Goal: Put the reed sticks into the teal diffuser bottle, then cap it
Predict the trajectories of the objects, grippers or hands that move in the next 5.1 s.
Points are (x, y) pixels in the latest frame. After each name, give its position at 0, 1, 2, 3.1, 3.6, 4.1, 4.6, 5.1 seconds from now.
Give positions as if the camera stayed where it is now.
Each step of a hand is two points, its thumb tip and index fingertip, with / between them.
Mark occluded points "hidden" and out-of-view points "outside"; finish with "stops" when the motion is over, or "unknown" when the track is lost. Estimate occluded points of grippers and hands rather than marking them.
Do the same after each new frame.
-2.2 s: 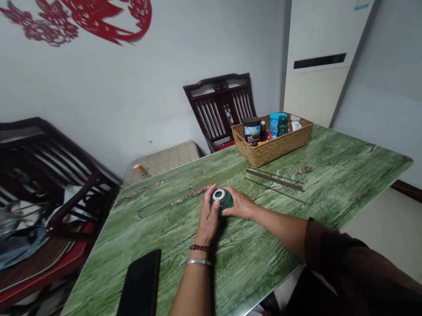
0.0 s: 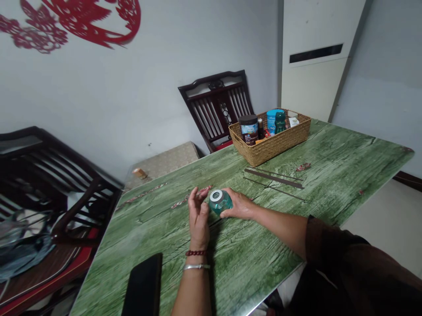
silver ring bottle cap: (216, 196) (194, 210) (195, 214) stops
dark reed stick: hidden hidden hidden (191, 172) (178, 193) (170, 204) stops
left hand: (209, 203)/(199, 187) (203, 208)/(199, 200) (228, 203)/(213, 188) (229, 207)/(216, 190) stops
right hand: (220, 218)/(219, 192) (220, 218)/(220, 192) (259, 187)/(260, 183) (233, 163)/(239, 159) (213, 183)/(217, 179) (265, 180)/(263, 176) (266, 181)/(266, 178) (267, 183)/(268, 184)

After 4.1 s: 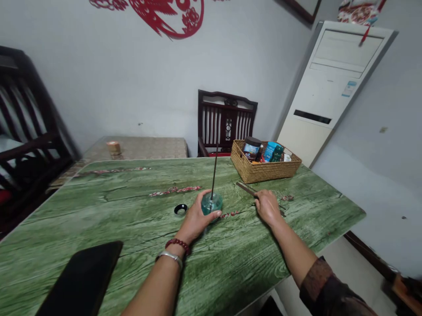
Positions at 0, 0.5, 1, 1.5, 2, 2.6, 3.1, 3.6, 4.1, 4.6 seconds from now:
dark reed stick: hidden hidden (246, 199) (259, 168) (226, 170) hidden hidden hidden hidden hidden
dark reed stick: hidden hidden hidden hidden hidden hidden hidden (248, 205) (253, 183) (239, 159)
right hand: (256, 199)/(254, 195) (256, 201)/(255, 198) (256, 203)/(256, 205) (254, 175)/(255, 172) (222, 174)/(226, 173) (261, 190)/(258, 190) (256, 201)/(255, 200) (255, 204)/(253, 206) (255, 188)/(253, 183) (234, 164)/(239, 164)

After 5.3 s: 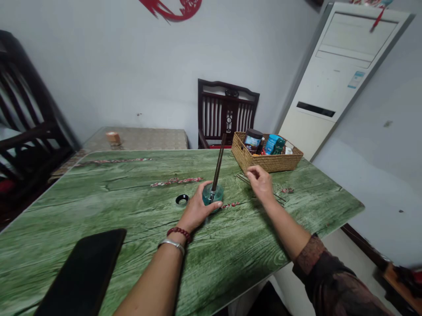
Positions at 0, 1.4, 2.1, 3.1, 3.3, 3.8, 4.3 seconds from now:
dark reed stick: hidden (250, 195) (245, 150) (227, 172) stops
dark reed stick: hidden hidden hidden hidden hidden (253, 190) (259, 173)
right hand: (248, 174)/(246, 173) (257, 195)/(256, 197) (239, 157)/(241, 156) (265, 183)/(262, 181) (261, 188)/(260, 185) (257, 193)/(257, 193) (258, 175)/(258, 173)

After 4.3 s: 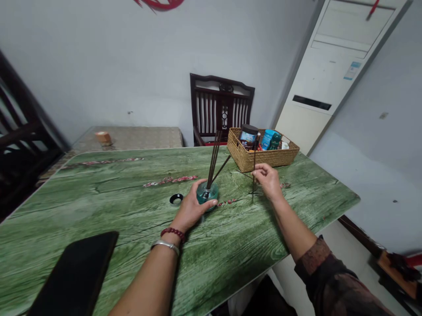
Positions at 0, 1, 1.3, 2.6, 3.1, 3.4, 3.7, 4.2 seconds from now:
teal glass diffuser bottle: (208, 194) (207, 194) (208, 194) (207, 193) (206, 195) (207, 196) (207, 195) (201, 171)
dark reed stick: (254, 169) (221, 160) (221, 160) (221, 160) (221, 160) (221, 160) hidden hidden
dark reed stick: hidden (265, 186) (265, 186) (229, 165) (206, 165) (201, 166) stops
bunch of dark reed sticks: hidden hidden hidden hidden hidden (214, 161) (214, 161) (206, 140)
left hand: (216, 200)/(207, 182) (216, 201)/(207, 181) (216, 200)/(207, 182) (215, 200)/(207, 181) (216, 201)/(206, 182) (215, 201)/(206, 184) (213, 199)/(204, 182) (205, 172)/(199, 159)
right hand: (253, 171)/(254, 169) (222, 175)/(221, 172) (259, 175)/(256, 173) (221, 173)/(223, 171) (206, 181)/(206, 179) (224, 192)/(223, 187) stops

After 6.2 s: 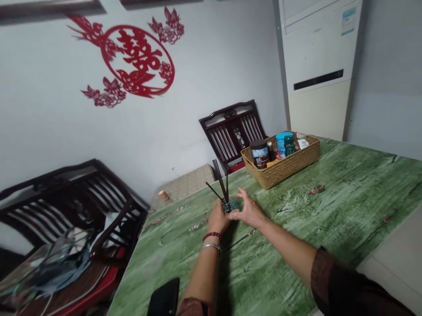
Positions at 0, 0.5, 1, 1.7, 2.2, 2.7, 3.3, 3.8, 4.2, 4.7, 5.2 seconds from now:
teal glass diffuser bottle: (232, 206) (247, 243) (247, 243) (247, 243) (246, 236) stops
bunch of dark reed sticks: (221, 182) (232, 203) (247, 184) (276, 200) (284, 201) stops
left hand: (234, 211)/(226, 199) (238, 240)/(233, 221) (221, 226)/(224, 219) (246, 237)/(240, 226) (247, 236)/(242, 227) unknown
right hand: (230, 216)/(237, 187) (231, 218)/(229, 228) (255, 195)/(258, 197) (277, 207)/(277, 199) (244, 256)/(241, 225) (244, 260)/(240, 229) (244, 258)/(241, 225) stops

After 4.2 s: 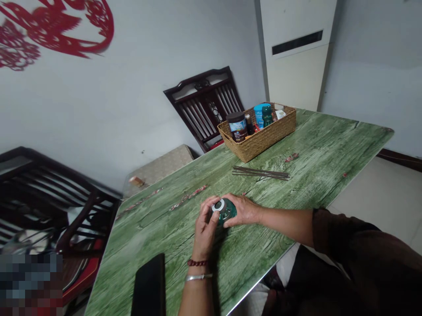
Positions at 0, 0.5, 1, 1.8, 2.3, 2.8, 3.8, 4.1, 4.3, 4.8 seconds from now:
teal glass diffuser bottle: (225, 211) (225, 209) (226, 209) (215, 202) (216, 204) (216, 204) (216, 204) (217, 200) stops
silver ring bottle cap: (218, 205) (219, 204) (219, 205) (210, 197) stops
left hand: (220, 212)/(220, 201) (224, 213)/(212, 196) (221, 211)/(212, 193) (219, 198)/(212, 192) (190, 208)/(187, 212) (189, 224)/(194, 238) (199, 207)/(192, 202) (215, 199)/(207, 185) (213, 201)/(211, 188) (213, 200)/(210, 187)
right hand: (224, 228)/(219, 202) (225, 226)/(221, 201) (224, 226)/(221, 200) (215, 213)/(215, 194) (218, 196)/(224, 178) (237, 176)/(250, 184) (224, 206)/(228, 192) (216, 214)/(213, 190) stops

